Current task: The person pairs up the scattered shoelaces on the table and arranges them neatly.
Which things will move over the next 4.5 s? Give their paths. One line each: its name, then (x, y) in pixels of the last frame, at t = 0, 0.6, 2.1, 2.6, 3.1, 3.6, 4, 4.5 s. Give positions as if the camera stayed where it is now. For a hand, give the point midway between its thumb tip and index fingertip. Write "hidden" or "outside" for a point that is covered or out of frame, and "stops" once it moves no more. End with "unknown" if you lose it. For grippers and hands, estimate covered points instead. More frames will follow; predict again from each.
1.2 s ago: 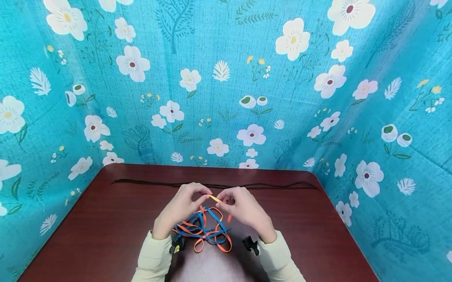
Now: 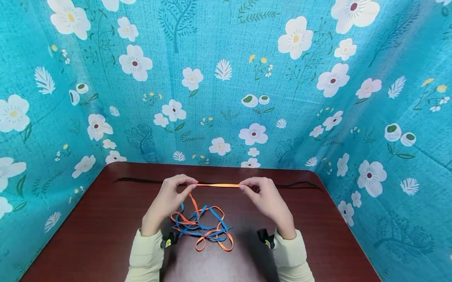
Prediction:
orange shoelace: (192, 198) (197, 180) (221, 176) (223, 176) (224, 181) (223, 182) (221, 185) (219, 191)
left hand: (200, 186) (192, 183) (158, 177) (152, 179) (146, 179) (140, 178) (137, 182) (142, 179)
right hand: (243, 189) (267, 176) (312, 171) (315, 172) (317, 173) (315, 176) (312, 180) (306, 178)

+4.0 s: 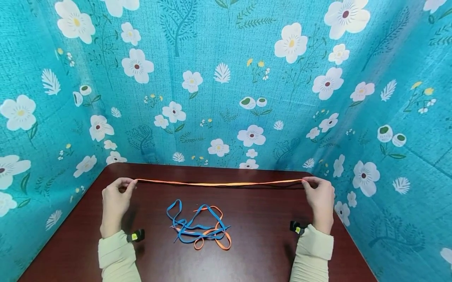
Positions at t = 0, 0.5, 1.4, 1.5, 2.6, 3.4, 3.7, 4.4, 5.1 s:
orange shoelace: (220, 184) (218, 190) (218, 195) (218, 195) (219, 185) stops
left hand: (138, 181) (142, 179) (152, 188) (152, 189) (155, 182) (154, 186) (154, 187) unknown
right hand: (308, 180) (302, 178) (294, 192) (293, 193) (294, 191) (295, 193) (296, 195) (282, 190) (231, 204)

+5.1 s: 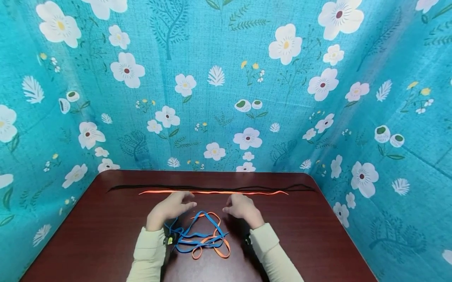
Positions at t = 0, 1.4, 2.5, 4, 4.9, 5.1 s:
orange shoelace: (209, 241) (213, 234) (221, 229) (212, 179) stops
left hand: (198, 202) (217, 205) (209, 193) (161, 172) (133, 175) (132, 177)
right hand: (229, 209) (218, 207) (220, 201) (265, 185) (291, 181) (296, 180)

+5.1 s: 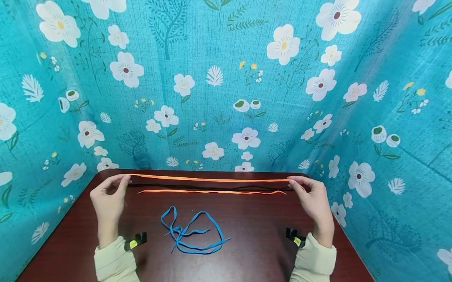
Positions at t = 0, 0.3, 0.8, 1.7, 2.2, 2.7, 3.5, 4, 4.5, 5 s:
orange shoelace: (210, 179) (211, 179) (210, 178) (211, 176) (212, 184) (213, 195) stops
left hand: (130, 176) (129, 172) (131, 173) (125, 171) (131, 179) (140, 191) (142, 197) (141, 193) (141, 193) (140, 189)
right hand: (293, 180) (299, 181) (305, 181) (308, 179) (304, 183) (298, 196) (296, 200) stops

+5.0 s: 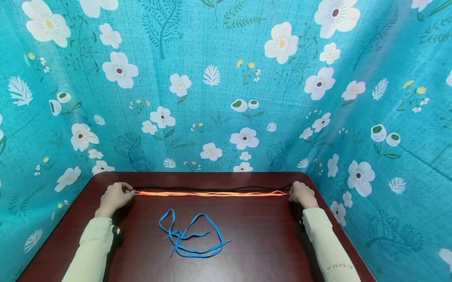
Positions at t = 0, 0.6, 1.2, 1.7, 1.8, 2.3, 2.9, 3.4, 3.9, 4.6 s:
blue shoelace: (204, 215) (204, 215) (204, 215) (204, 212) (204, 210) (204, 200) (205, 194) (207, 190) stops
left hand: (137, 192) (183, 201) (201, 219) (195, 214) (194, 210) (183, 194) (169, 186) (161, 182) (156, 184) (137, 181)
right hand: (294, 198) (249, 201) (218, 230) (220, 225) (220, 220) (229, 211) (246, 204) (259, 198) (270, 196) (286, 193)

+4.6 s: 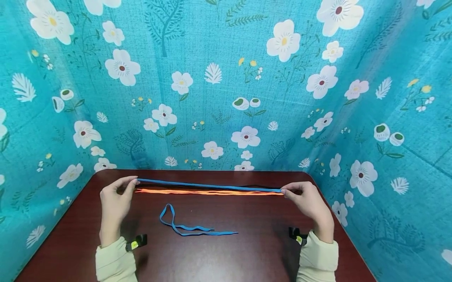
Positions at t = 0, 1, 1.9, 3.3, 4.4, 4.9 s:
blue shoelace: (210, 186) (211, 187) (212, 185) (214, 191) (212, 205) (212, 202)
left hand: (138, 179) (125, 179) (122, 182) (139, 184) (140, 200) (142, 199)
right hand: (287, 192) (300, 191) (310, 186) (301, 195) (293, 209) (292, 205)

